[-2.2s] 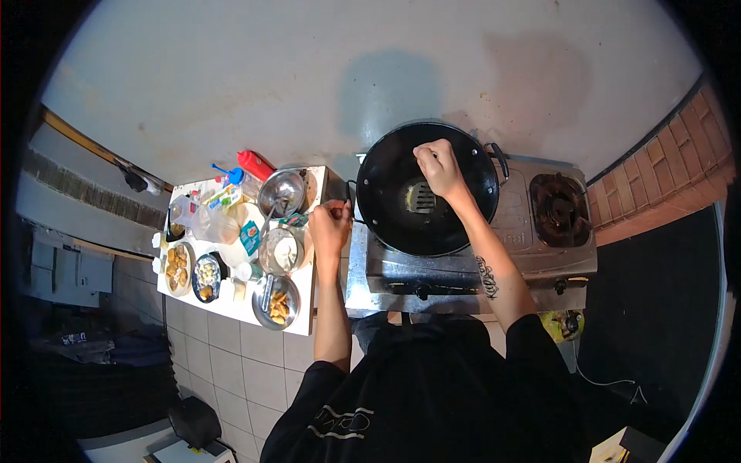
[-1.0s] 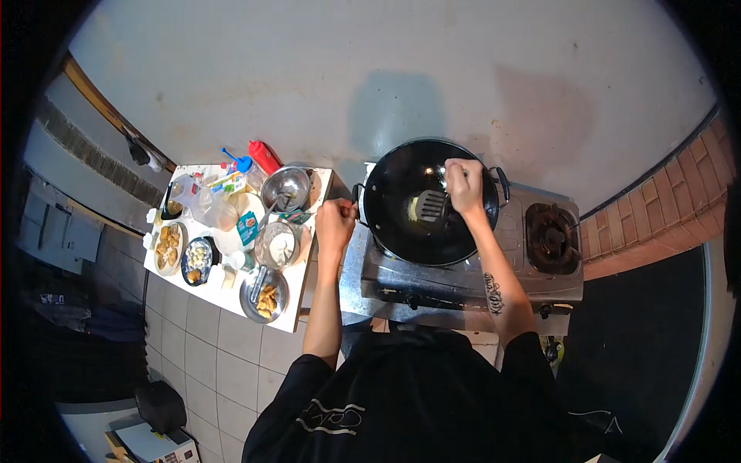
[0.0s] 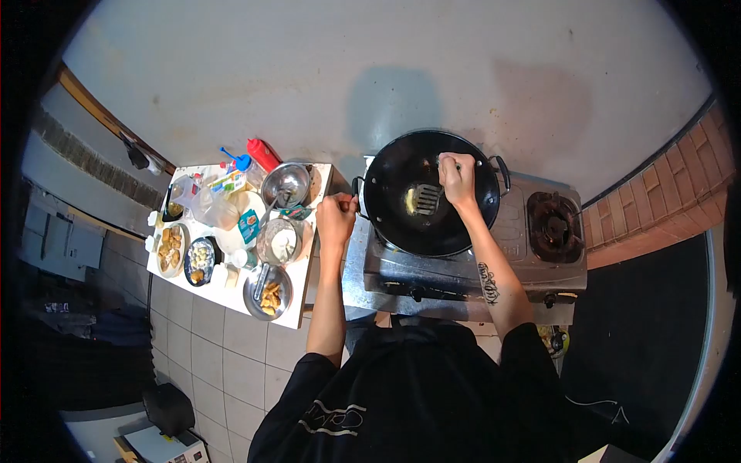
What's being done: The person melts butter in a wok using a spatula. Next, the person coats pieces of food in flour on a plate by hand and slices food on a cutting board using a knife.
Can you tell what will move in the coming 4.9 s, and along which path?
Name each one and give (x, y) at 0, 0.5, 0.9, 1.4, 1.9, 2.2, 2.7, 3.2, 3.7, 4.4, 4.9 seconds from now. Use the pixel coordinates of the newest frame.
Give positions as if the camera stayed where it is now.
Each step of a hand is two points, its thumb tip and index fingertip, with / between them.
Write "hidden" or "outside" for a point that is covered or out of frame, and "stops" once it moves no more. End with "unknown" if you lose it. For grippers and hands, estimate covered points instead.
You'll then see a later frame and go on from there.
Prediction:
slotted metal spatula: (430, 198) (435, 188) (452, 199) (444, 200) (419, 192) (434, 198) (450, 207) (441, 206) (428, 199) stops
right hand: (442, 155)/(444, 174) (454, 150)/(459, 173) (465, 161)/(468, 178) (468, 162)/(470, 181) (440, 158)/(446, 175) (453, 165)/(461, 183) (454, 181)/(471, 199) (466, 163)/(464, 185) (461, 162)/(457, 185) (457, 158)/(454, 180) (448, 151)/(446, 167)

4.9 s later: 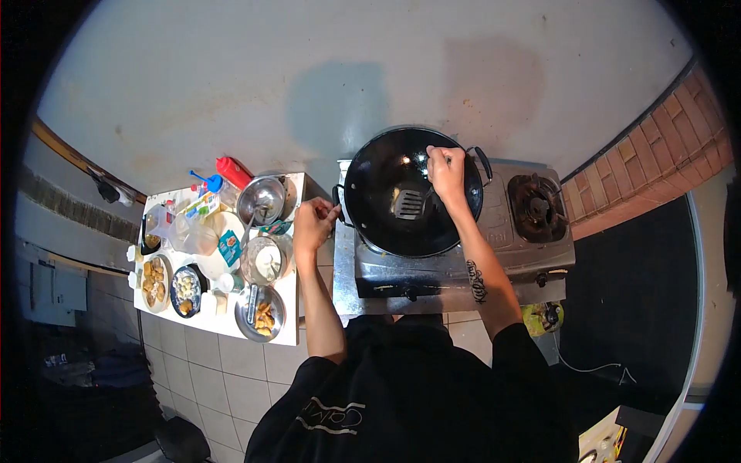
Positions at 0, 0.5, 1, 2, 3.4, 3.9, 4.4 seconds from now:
slotted metal spatula: (411, 204) (426, 209) (429, 209) (427, 207) (437, 207) (427, 205) (425, 204)
right hand: (427, 149)/(427, 165) (441, 150)/(442, 167) (460, 155)/(460, 179) (453, 149)/(454, 173) (451, 154)/(460, 181) (433, 152)/(442, 177) (425, 149)/(435, 173)

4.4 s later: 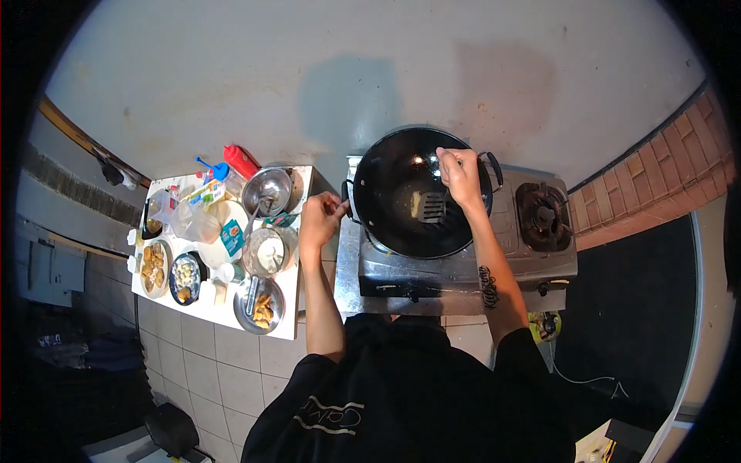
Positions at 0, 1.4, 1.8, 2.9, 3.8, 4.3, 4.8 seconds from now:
slotted metal spatula: (435, 206) (436, 203) (428, 202) (407, 199) (422, 205) (430, 209) (432, 193)
small strip of battered food: (416, 205) (412, 200) (405, 199) (390, 196) (402, 200) (408, 201) (411, 202)

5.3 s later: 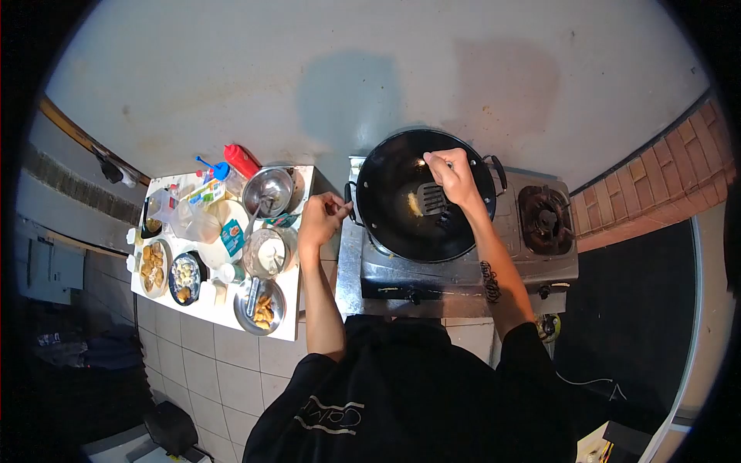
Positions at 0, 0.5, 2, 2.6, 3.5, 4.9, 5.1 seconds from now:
right hand: (428, 155)/(443, 177) (418, 154)/(437, 175) (415, 157)/(431, 174) (410, 165)/(429, 177) stops

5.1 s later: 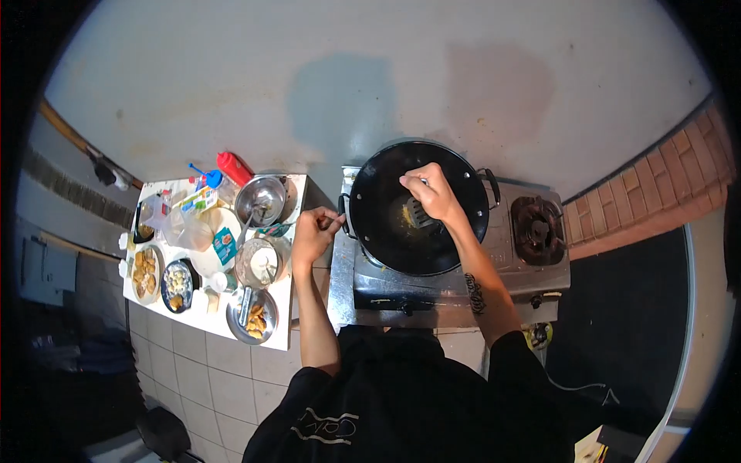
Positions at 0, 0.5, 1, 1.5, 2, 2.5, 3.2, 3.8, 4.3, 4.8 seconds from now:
slotted metal spatula: (420, 212) (431, 217) (466, 215) (447, 225) (442, 218) (428, 212) (432, 213) (423, 211) (420, 208) (417, 211)
right hand: (404, 180)/(420, 189) (426, 193)/(433, 203) (492, 180)/(494, 207) (471, 192)/(470, 219) (463, 187)/(461, 211) (447, 181)/(446, 204) (455, 174)/(455, 199) (444, 167)/(447, 192) (423, 150)/(426, 166) (404, 160)/(406, 167)

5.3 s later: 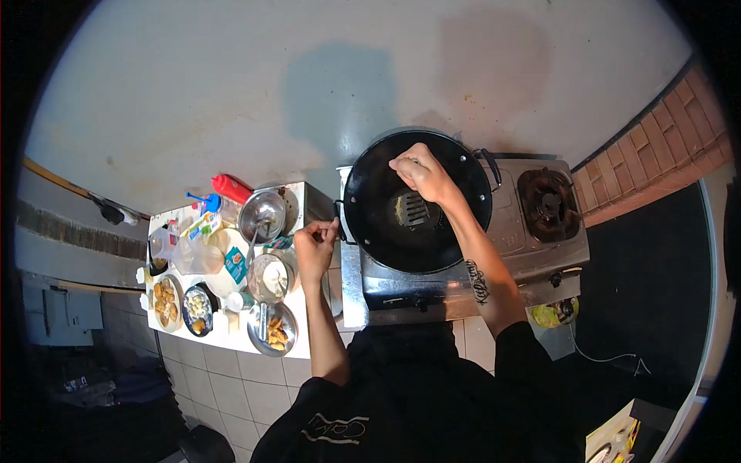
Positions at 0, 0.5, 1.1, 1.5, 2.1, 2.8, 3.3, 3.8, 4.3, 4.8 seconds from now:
slotted metal spatula: (415, 207) (422, 206) (432, 209) (415, 208) (401, 205) (427, 198) (414, 205) (414, 208) (411, 206) (424, 210)
small strip of battered food: (401, 210) (404, 212) (404, 211) (395, 213) (382, 209) (396, 210) stops
right hand: (394, 163)/(420, 178) (400, 169)/(420, 182) (424, 162)/(430, 183) (418, 159)/(431, 184) (399, 154)/(417, 181) (417, 145)/(430, 164) (398, 162)/(404, 175) (399, 166)/(405, 178) (397, 164)/(407, 179) (409, 164)/(424, 179)

